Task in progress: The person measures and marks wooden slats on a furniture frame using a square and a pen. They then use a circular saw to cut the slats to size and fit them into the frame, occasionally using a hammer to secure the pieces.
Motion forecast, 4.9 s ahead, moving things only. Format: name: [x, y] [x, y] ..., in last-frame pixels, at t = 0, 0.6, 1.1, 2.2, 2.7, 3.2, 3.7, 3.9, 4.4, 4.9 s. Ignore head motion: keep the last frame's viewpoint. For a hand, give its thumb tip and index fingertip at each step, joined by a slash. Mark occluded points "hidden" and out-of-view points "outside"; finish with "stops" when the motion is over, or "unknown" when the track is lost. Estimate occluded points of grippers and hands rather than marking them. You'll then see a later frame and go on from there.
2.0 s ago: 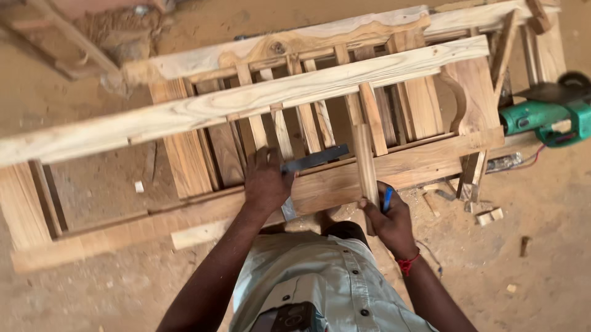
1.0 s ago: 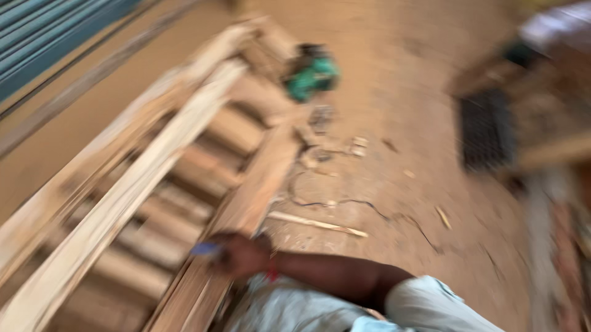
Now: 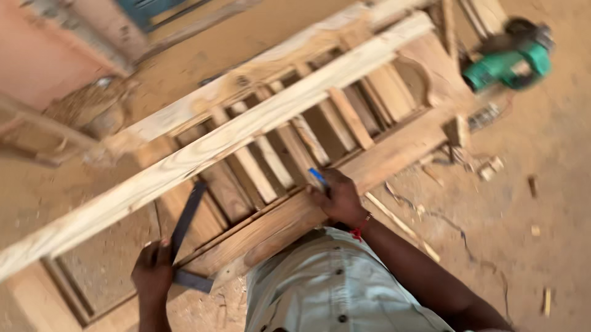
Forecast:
metal try square: [181, 234] [193, 252] stops
blue ballpoint pen: [319, 179] [296, 179] [290, 181] [326, 179] [363, 187] [353, 203] [350, 207] [348, 209] stops
short wooden slat: [299, 157] [280, 161] [280, 162] [286, 172] [287, 181] [287, 190] [284, 194] stops
left hand: [165, 243]/[164, 245] [281, 181]/[276, 173] [287, 172]/[281, 173] [291, 174]/[283, 175] [290, 184]/[290, 190] [293, 195]/[293, 195] [291, 200]/[290, 198] stops
right hand: [309, 189]/[313, 171] [294, 187]/[298, 171] [292, 189]/[297, 172] [318, 188]/[317, 169] [365, 191]/[361, 183] [345, 205]/[340, 200] [337, 211]/[336, 203] [336, 212]/[334, 205] stops

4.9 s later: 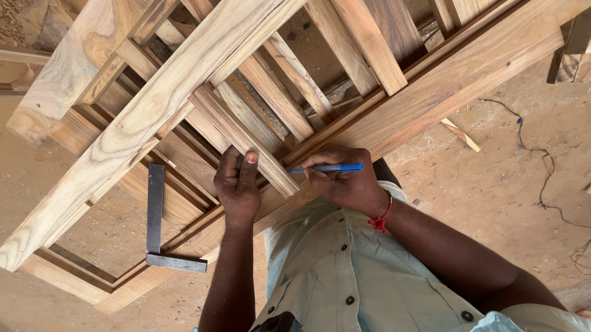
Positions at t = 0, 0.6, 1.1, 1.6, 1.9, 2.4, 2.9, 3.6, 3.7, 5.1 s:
metal try square: [154, 220] [154, 220] [154, 220] [154, 220] [154, 220] [154, 220] [97, 213] [75, 226] [63, 236] [277, 192]
blue ballpoint pen: [328, 168] [329, 168] [329, 171] [331, 171] [349, 159] [317, 208] [289, 182] [341, 198] [345, 204] [337, 193]
short wooden slat: [244, 141] [245, 142] [246, 143] [245, 143] [239, 142] [217, 205] [228, 195] [205, 186] [205, 186] [240, 189]
left hand: [252, 154]/[252, 145] [253, 155]/[253, 146] [254, 156]/[254, 148] [253, 156]/[253, 148] [246, 155]/[248, 148] [233, 210]/[236, 193] [132, 255]/[128, 260] [86, 274]/[78, 274] [74, 281]/[68, 282] [238, 163]/[222, 142]
right hand: [308, 173]/[306, 164] [311, 173]/[308, 165] [311, 175]/[310, 168] [313, 178]/[310, 170] [332, 163]/[326, 157] [294, 222]/[287, 199] [291, 175]/[274, 161] [322, 170]/[322, 156] [325, 177]/[324, 163] [319, 178]/[309, 168]

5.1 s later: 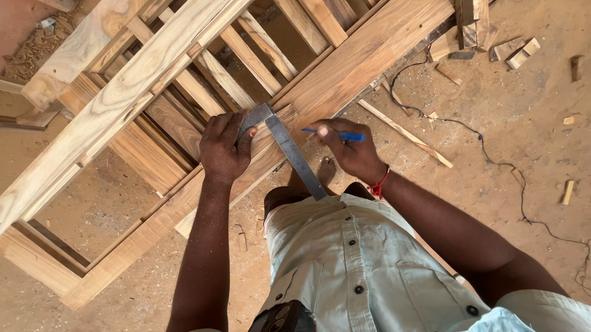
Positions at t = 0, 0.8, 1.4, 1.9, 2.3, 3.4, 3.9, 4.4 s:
metal try square: [287, 148] [287, 148] [287, 148] [232, 140] [138, 178] [125, 208] stops
blue ballpoint pen: [334, 135] [305, 121] [302, 129] [368, 138] [385, 124] [295, 93] [252, 127] [252, 127]
short wooden slat: [260, 135] [257, 138] [254, 140] [224, 144] [224, 144] [235, 138] [355, 77] [416, 7]
left hand: [256, 128]/[245, 111] [254, 128]/[243, 110] [253, 128]/[242, 110] [188, 145]/[176, 133] [126, 213]/[116, 219] [226, 152]/[212, 132] [335, 97]/[326, 69] [398, 29]/outside
right hand: [320, 132]/[311, 127] [294, 125]/[285, 111] [293, 132]/[280, 117] [354, 147]/[350, 140] [377, 135]/[371, 124] [325, 88]/[306, 80] [500, 37]/[497, 18] outside

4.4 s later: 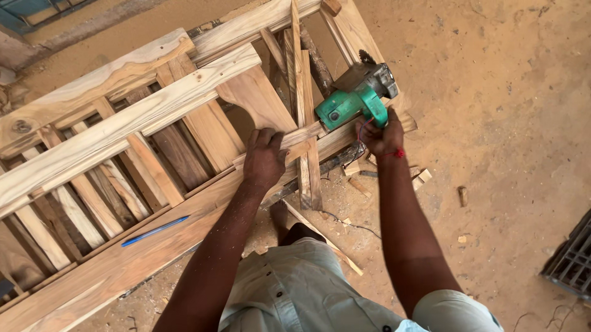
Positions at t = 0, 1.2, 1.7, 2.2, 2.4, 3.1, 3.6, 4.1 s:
green circular saw: [360, 96] [306, 167] [291, 173] [295, 172] [297, 172] [301, 171] [300, 168] [300, 164]
left hand: [286, 152]/[282, 133] [297, 154]/[292, 141] [298, 153]/[293, 143] [300, 152]/[298, 142] [300, 151]/[299, 142] [304, 150]/[304, 143] stops
right hand: [392, 110]/[374, 114] [380, 141]/[378, 139] [370, 143]/[371, 143] [371, 140]/[372, 140] [372, 140]/[373, 140] [376, 138]/[375, 139] [373, 134]/[372, 134] [372, 131]/[372, 133]

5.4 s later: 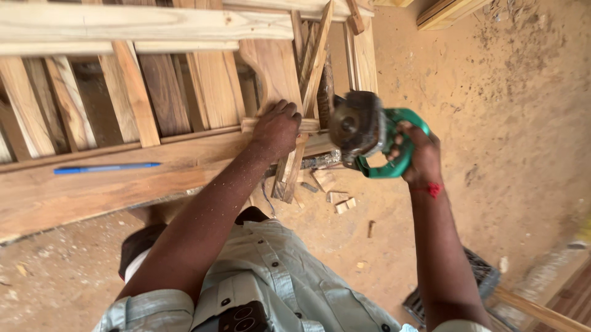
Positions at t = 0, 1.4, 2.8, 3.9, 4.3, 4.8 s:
short wooden slat: [281, 124] [281, 177] [293, 200] [124, 233] [99, 163] [68, 149]
green circular saw: [374, 134] [331, 86] [392, 98] stops
left hand: [295, 137]/[294, 122] [287, 193]/[277, 162] [300, 224]/[301, 187] [49, 251]/[38, 220] [25, 204]/[31, 177] [77, 172]/[74, 149]
right hand: [408, 124]/[401, 127] [353, 105]/[351, 103] [299, 204]/[304, 180] [154, 245]/[154, 211] [106, 185]/[121, 145] [78, 210]/[93, 150]

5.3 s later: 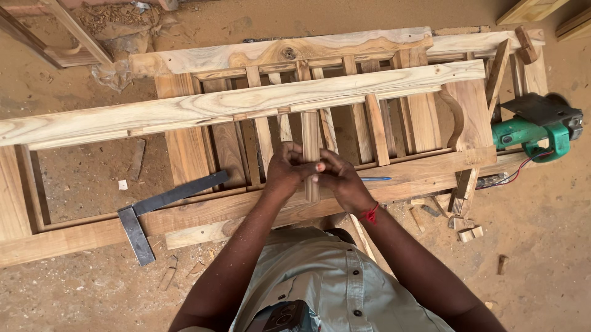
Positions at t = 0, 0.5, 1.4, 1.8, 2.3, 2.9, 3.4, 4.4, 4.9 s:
metal try square: [166, 197] [166, 197] [166, 197] [166, 197] [166, 197] [166, 197] [166, 197] [166, 197] [164, 184]
short wooden slat: [311, 155] [318, 155] [308, 154] [308, 152] [312, 153] [315, 153] [311, 153] [128, 135] [126, 143]
left hand: [317, 163]/[304, 153] [300, 151]/[307, 149] [304, 158]/[298, 153] [304, 160]/[300, 152] [306, 155]/[305, 152] [292, 195]/[293, 191] [291, 199]/[292, 194] [153, 144]/[136, 149] [137, 142]/[135, 149]
right hand: [314, 176]/[313, 154] [316, 172]/[313, 149] [304, 172]/[315, 155] [304, 171]/[316, 155] [308, 164]/[319, 147] [306, 157]/[317, 151] [304, 158]/[313, 154] [247, 182]/[240, 165] [198, 190]/[197, 183]

